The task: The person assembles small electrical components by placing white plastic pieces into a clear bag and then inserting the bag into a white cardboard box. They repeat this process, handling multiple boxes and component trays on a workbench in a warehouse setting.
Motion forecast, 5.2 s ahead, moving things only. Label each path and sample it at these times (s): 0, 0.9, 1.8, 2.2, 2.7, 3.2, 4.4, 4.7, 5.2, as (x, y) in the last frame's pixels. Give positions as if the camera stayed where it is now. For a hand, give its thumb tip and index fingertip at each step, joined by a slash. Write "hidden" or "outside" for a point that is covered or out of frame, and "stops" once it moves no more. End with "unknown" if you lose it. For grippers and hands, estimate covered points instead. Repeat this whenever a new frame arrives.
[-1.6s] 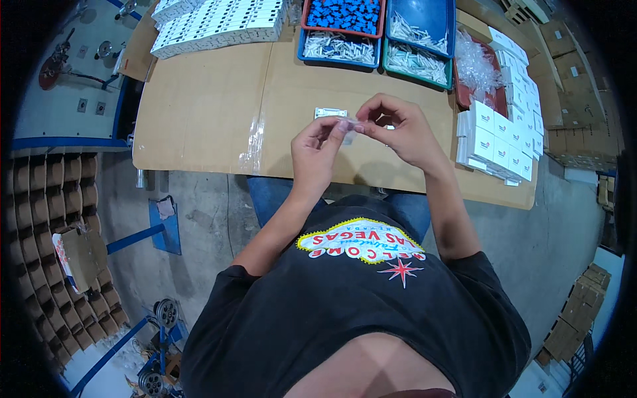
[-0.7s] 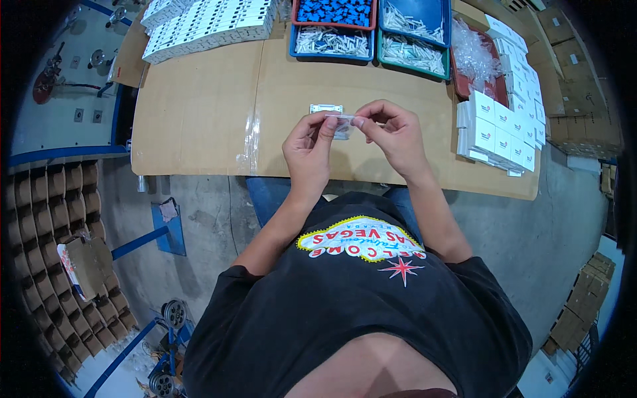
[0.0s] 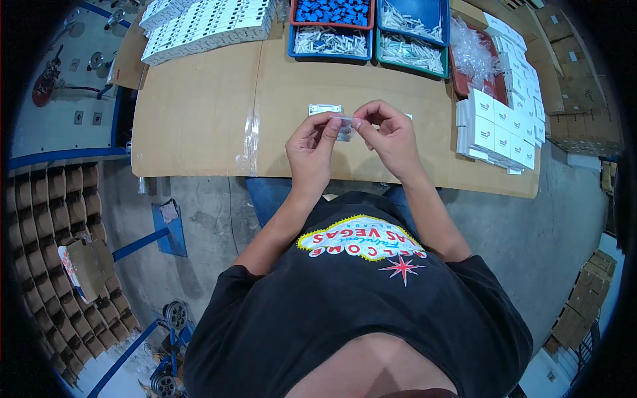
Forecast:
small clear plastic bag of parts: (344, 128) (341, 146) (338, 153) (338, 151) (333, 148) (325, 121) stops
left hand: (336, 121)/(339, 116) (339, 139)/(342, 134) (327, 151)/(326, 141) (332, 154)/(330, 138) (328, 154)/(326, 146) (318, 125)/(317, 119) (322, 135)/(319, 127) stops
right hand: (353, 124)/(354, 118) (349, 144)/(348, 141) (349, 153)/(345, 143) (348, 151)/(343, 141) (341, 151)/(338, 145) (333, 123)/(331, 116) (337, 123)/(334, 118) stops

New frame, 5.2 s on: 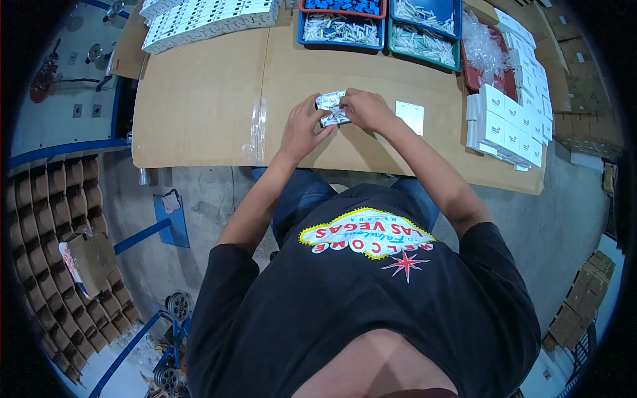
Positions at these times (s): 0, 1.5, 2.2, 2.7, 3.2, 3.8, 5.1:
small clear plastic bag of parts: (334, 109) (337, 112) (337, 112) (337, 112) (337, 112) (337, 112) (324, 125)
white square plastic box base: (333, 108) (337, 109) (337, 109) (337, 109) (337, 109) (332, 111) (323, 123)
small blue connector: hidden outside (368, 27) (348, 73) (336, 98) (327, 100) (324, 108)
left hand: (332, 126)/(328, 113) (339, 132)/(318, 101) (339, 129)/(316, 98) (339, 127)/(318, 97) (338, 128)/(317, 96) (339, 127)/(318, 97) (314, 116)/(323, 103)
right hand: (350, 111)/(345, 108) outside (384, 17)/(361, 18) (362, 72)/(346, 68) (340, 107)/(336, 93) (333, 107)/(327, 95) (421, 120)/(420, 113)

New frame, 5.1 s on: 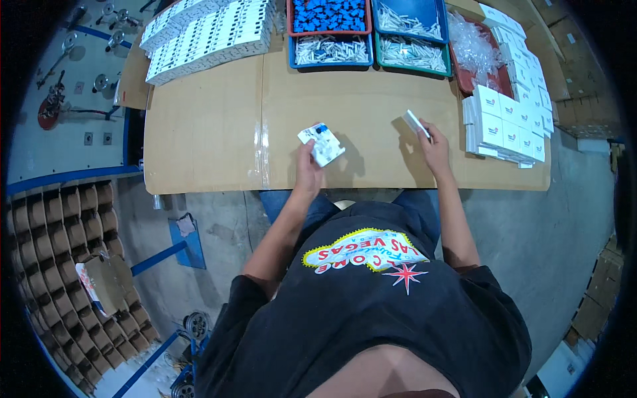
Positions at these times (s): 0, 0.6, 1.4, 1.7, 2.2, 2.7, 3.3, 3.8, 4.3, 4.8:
small clear plastic bag of parts: (322, 146) (345, 155) (356, 154) hidden hidden hidden hidden hidden hidden hidden
white square plastic box base: (321, 144) (346, 153) (357, 153) (349, 153) (347, 152) (346, 156) (351, 128) (362, 146) (365, 150) (361, 141)
white square lid with logo: (417, 124) (413, 141) (375, 142) (361, 154) (358, 155) (353, 160) (360, 136) (361, 158) stops
small blue connector: (321, 129) (356, 141) hidden hidden hidden hidden hidden hidden hidden hidden
left hand: (312, 138)/(320, 124) (323, 136)/(355, 134) (336, 131)/(366, 132) (341, 133)/(366, 134) (340, 134)/(364, 134) (335, 139)/(359, 138) (348, 144)/(341, 118) (353, 161)/(349, 141) (354, 164)/(353, 144) (351, 150)/(351, 139)
right hand: (418, 130)/(418, 124) (427, 117)/(381, 124) (368, 153)/(368, 120) (356, 170)/(353, 135) (353, 173)/(350, 137) (354, 183)/(344, 147) (372, 142)/(365, 130) (373, 162)/(373, 146) (373, 165)/(375, 149) (370, 148)/(369, 141)

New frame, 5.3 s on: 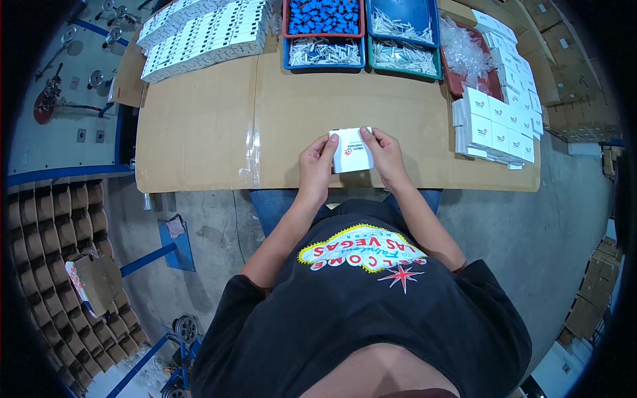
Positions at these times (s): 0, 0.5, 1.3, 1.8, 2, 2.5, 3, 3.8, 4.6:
white square plastic box base: (351, 147) (355, 137) (254, 1) outside outside outside outside hidden hidden
white square lid with logo: (351, 151) (352, 141) (256, 6) hidden hidden hidden hidden hidden hidden
left hand: (335, 138)/(340, 136) (330, 143)/(329, 132) (279, 133)/(266, 124) (281, 138)/(266, 124) (280, 137)/(265, 125) (280, 139)/(265, 125) (280, 145)/(266, 131) (275, 128)/(262, 118) (268, 130)/(257, 120)
right hand: (360, 132)/(357, 132) (358, 150)/(357, 124) (267, 2)/outside outside outside outside outside (385, 166)/(387, 156) (371, 181)/(378, 178)

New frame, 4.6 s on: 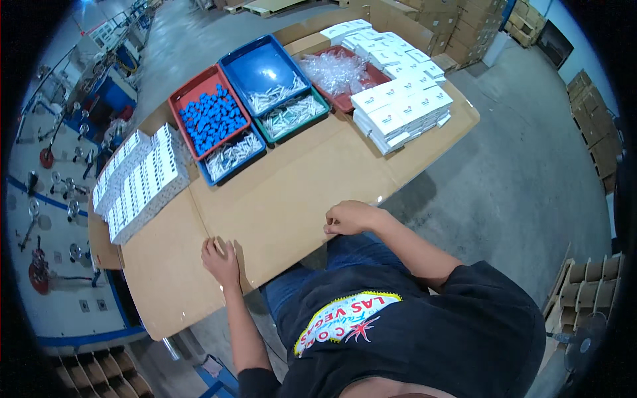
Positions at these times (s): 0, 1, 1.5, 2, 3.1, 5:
white square plastic box with lid: hidden (373, 53) (351, 37) (339, 88) (268, 216) (277, 217)
left hand: (227, 244)/(214, 240) (321, 237)/(312, 222) (321, 233)/(310, 220) (292, 210)/(285, 200) (261, 215)/(276, 205) (264, 216)/(262, 204)
right hand: (329, 232)/(335, 226) (364, 54)/(377, 44) (353, 48)/(359, 24) (337, 111)/(332, 67) (278, 233)/(262, 201) (274, 231)/(267, 199)

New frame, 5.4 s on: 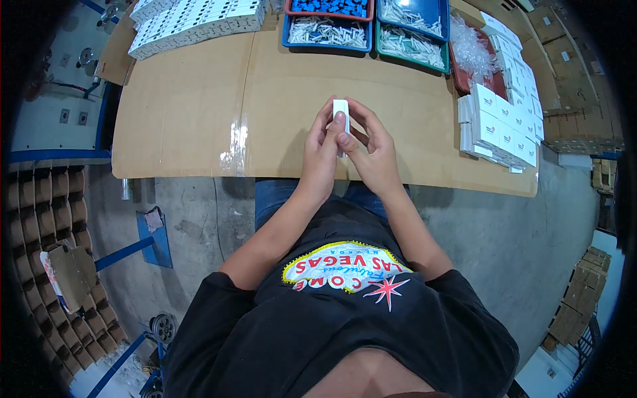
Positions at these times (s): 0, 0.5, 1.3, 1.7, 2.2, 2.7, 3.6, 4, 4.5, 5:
white square plastic box with lid: (341, 124) (343, 129) (339, 120) (341, 121) (329, 125) (341, 123) (325, 123) (322, 126) (320, 125) (344, 128)
left hand: (332, 113)/(340, 105) (331, 112)/(335, 99) (343, 130)/(329, 101) (346, 131)/(329, 103) (302, 105)/(335, 106) (325, 113)/(335, 110) (318, 114)/(339, 118) (315, 116)/(334, 121) (311, 116)/(333, 121) (345, 128)/(325, 100)
right hand: (333, 140)/(347, 101) (344, 134)/(350, 101) (350, 142)/(348, 109) (352, 142)/(349, 111) (346, 138)/(344, 109) (345, 143)/(346, 111) (338, 146)/(336, 119) (336, 145)/(333, 119) (336, 144)/(333, 119) (358, 121)/(353, 104)

